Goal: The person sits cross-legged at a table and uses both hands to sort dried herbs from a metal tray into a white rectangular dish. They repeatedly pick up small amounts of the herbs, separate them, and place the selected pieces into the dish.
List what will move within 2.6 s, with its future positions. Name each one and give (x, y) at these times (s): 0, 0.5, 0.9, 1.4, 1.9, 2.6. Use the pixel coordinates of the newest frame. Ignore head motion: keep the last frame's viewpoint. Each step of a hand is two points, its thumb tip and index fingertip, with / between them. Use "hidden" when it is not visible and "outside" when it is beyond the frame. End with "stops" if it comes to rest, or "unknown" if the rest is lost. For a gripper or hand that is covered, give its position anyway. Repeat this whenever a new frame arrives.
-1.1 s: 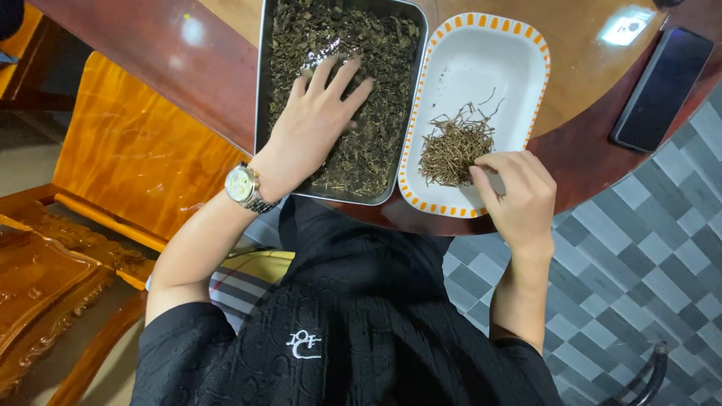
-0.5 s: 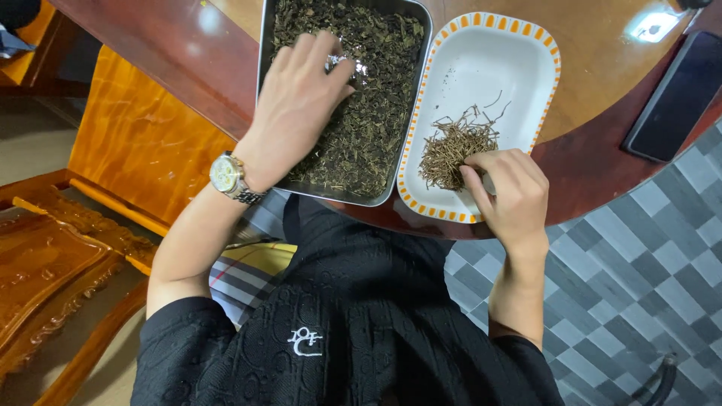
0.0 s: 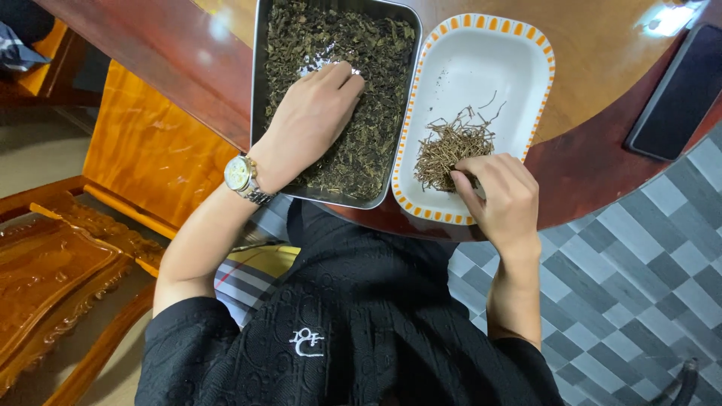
small dried herb sprig: (354, 74) (363, 192) hidden hidden hidden hidden
thin dried herb stem: hidden hidden hidden hidden (363, 95) (388, 135)
left hand: (351, 93)/(350, 99) (363, 197)/(360, 201) (365, 189)/(355, 189) (332, 156)/(326, 125) (332, 158)/(323, 127) (329, 157)/(329, 130)
right hand: (455, 168)/(461, 170) (360, 196)/(369, 190) (393, 185)/(395, 187) (371, 106)/(378, 103) (373, 93)/(376, 98) (387, 128)/(393, 140)

